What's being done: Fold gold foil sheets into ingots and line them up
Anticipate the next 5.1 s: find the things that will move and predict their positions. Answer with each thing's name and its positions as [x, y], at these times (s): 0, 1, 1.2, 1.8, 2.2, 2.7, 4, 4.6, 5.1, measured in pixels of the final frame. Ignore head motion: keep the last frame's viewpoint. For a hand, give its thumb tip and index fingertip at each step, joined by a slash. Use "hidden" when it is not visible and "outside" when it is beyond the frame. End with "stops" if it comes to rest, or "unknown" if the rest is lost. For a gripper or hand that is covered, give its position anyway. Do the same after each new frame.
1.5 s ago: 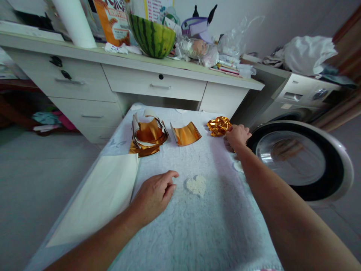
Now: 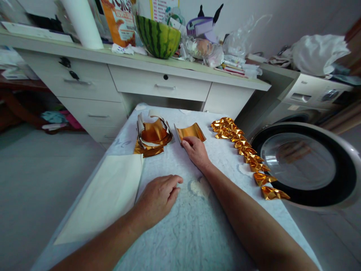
gold foil sheet with white back: [190, 133] [187, 134] [186, 134] [187, 134] [188, 135] [189, 150] [181, 167] [192, 166] [180, 176]
left hand: [177, 188]/[183, 186] [177, 190]/[182, 189] [177, 190]/[182, 189] [178, 189]/[182, 189] [177, 190]/[182, 190] [173, 182]/[176, 170] [167, 174]/[168, 168] [165, 166]/[166, 159] [167, 167]/[165, 158]
right hand: [183, 141]/[181, 142] [187, 143]/[183, 143] [188, 143]/[184, 143] [184, 142]/[184, 146] [190, 143]/[189, 144] [190, 156]/[194, 163] [202, 161]/[201, 162] [208, 161]/[206, 161] [198, 178]/[195, 180]

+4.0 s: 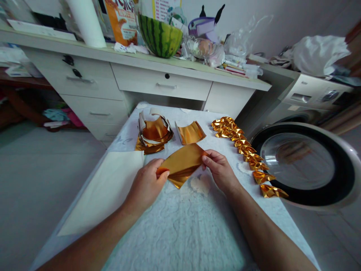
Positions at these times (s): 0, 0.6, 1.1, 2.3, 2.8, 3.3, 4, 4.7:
gold foil sheet with white back: [182, 163] [192, 162] [180, 172] [183, 174] [182, 174] [182, 174] [183, 175] [184, 179]
left hand: [168, 170]/[168, 165] [166, 162]/[167, 156] [168, 164]/[165, 155] [177, 173]/[176, 169] [174, 170]/[175, 170] [174, 169]/[175, 170] [173, 169]/[175, 172] [172, 173]/[172, 178]
right hand: [202, 158]/[201, 159] [208, 158]/[206, 158] [198, 174]/[195, 176] [192, 168]/[196, 169] [191, 168]/[196, 169] [191, 168]/[197, 169] [192, 167]/[197, 161] [194, 168]/[195, 153]

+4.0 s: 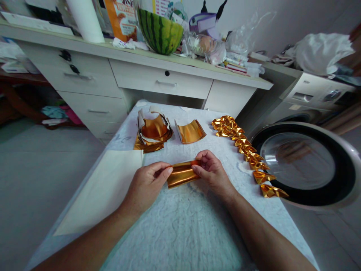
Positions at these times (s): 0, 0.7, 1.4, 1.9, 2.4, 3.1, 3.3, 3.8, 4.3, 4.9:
gold foil sheet with white back: [183, 174] [184, 178] [181, 179] [181, 179] [180, 180] [179, 180] [180, 180] stops
left hand: [172, 168]/[174, 172] [172, 172]/[172, 177] [170, 173]/[174, 167] [174, 176]/[177, 181] [177, 183]/[176, 180] [173, 192]/[176, 181] [173, 193]/[176, 181] [172, 193]/[177, 181] [172, 194]/[177, 182] [177, 197]/[181, 183]
right hand: [192, 166]/[197, 160] [194, 167]/[195, 152] [194, 168]/[191, 158] [188, 171]/[186, 173] [182, 177]/[186, 171] [171, 187]/[185, 175] [172, 189]/[187, 173] [189, 188]/[196, 157] [205, 179]/[202, 154] [194, 190]/[187, 186]

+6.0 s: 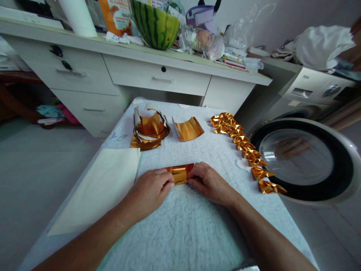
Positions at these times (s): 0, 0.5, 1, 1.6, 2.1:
left hand: [172, 182]/[171, 190] [171, 180]/[170, 187] [169, 178]/[165, 186] stops

